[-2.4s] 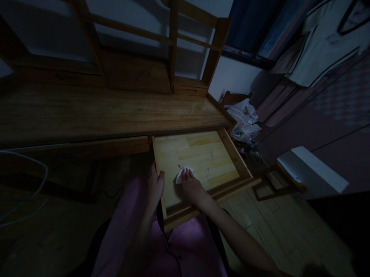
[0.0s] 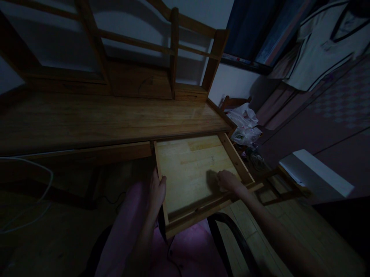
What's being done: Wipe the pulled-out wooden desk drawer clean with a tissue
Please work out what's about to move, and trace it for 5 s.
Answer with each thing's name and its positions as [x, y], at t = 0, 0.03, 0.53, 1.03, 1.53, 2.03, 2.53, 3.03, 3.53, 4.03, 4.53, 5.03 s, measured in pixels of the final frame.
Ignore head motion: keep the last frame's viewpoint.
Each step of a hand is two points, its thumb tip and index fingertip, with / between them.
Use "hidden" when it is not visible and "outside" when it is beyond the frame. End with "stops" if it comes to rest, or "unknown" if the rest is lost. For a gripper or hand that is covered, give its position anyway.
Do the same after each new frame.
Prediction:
crumpled white tissue: [220, 183] [220, 182] [235, 153] [236, 156] [238, 159] [237, 153] [240, 160] [243, 166] [240, 160] [220, 156] [220, 159] [187, 159]
right hand: [219, 180]/[218, 179] [221, 176]/[220, 176] [240, 161]/[235, 155] unknown

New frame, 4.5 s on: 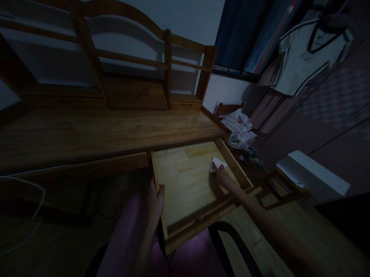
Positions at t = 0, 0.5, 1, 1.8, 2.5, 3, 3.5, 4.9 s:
crumpled white tissue: [217, 165] [185, 166] [176, 182] [224, 170] [165, 178] [199, 167] [221, 169] [208, 175]
right hand: [219, 176]/[214, 162] [187, 185]/[182, 169] [185, 195]/[174, 179] [229, 178]/[221, 166] [177, 194]/[163, 185] [209, 178]/[198, 168] [222, 180]/[215, 173] [210, 190]/[204, 179]

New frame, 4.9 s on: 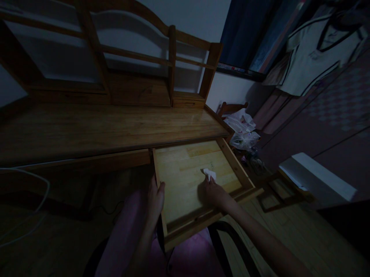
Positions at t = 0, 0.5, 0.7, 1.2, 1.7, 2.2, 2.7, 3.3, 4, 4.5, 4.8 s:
crumpled white tissue: [209, 175] [197, 170] [191, 171] [171, 183] [185, 167] [197, 153] [184, 152] [188, 166] [194, 158] [193, 155] [193, 154]
right hand: [210, 189]/[205, 179] [197, 190]/[195, 170] [189, 191]/[190, 169] [174, 204]/[171, 178] [185, 179]/[187, 162] [193, 160]/[199, 149] [181, 161]/[187, 147] [188, 177]/[191, 160] [187, 171]/[190, 159] [187, 167]/[190, 157] [188, 166]/[189, 158]

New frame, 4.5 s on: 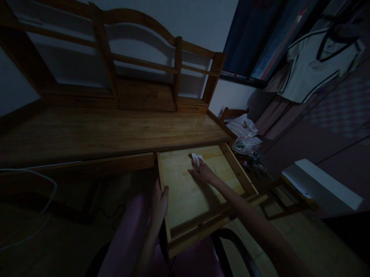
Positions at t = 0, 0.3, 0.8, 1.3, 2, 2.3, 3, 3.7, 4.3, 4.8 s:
crumpled white tissue: [197, 159] [197, 158] [196, 158] [196, 157] [196, 156] [196, 156] [196, 157] [195, 156] [179, 155] [204, 155]
right hand: [190, 172]/[193, 161] [191, 170]/[192, 163] [191, 170]/[192, 161] [191, 168]/[192, 160] [191, 168]/[192, 160] [191, 170]/[193, 161] [192, 172]/[193, 164] [189, 169]/[192, 159] [175, 169]/[177, 157] [201, 165]/[203, 155]

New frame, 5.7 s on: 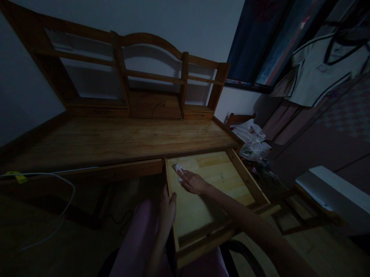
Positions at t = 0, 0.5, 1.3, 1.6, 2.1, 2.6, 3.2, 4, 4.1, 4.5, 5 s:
crumpled white tissue: [179, 169] [221, 160] [198, 160] [181, 166] [220, 158] [227, 165] [196, 160] [179, 167] [183, 166] [196, 162] [224, 158]
right hand: [183, 183]/[178, 170] [220, 167]/[220, 159] [193, 171]/[197, 160] [181, 182]/[180, 167] [219, 165]/[219, 158] [223, 172]/[226, 163] [192, 175]/[193, 159] [180, 187]/[178, 169] unknown

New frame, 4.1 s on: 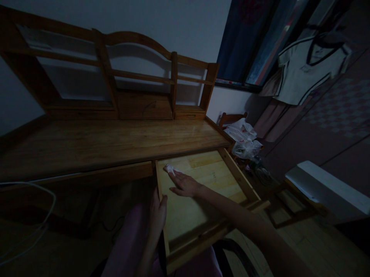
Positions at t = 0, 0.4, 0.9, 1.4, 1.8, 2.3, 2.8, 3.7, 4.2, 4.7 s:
crumpled white tissue: [174, 168] [188, 163] [216, 158] [191, 163] [175, 163] [183, 163] [188, 162] [190, 168] [188, 174] [174, 179]

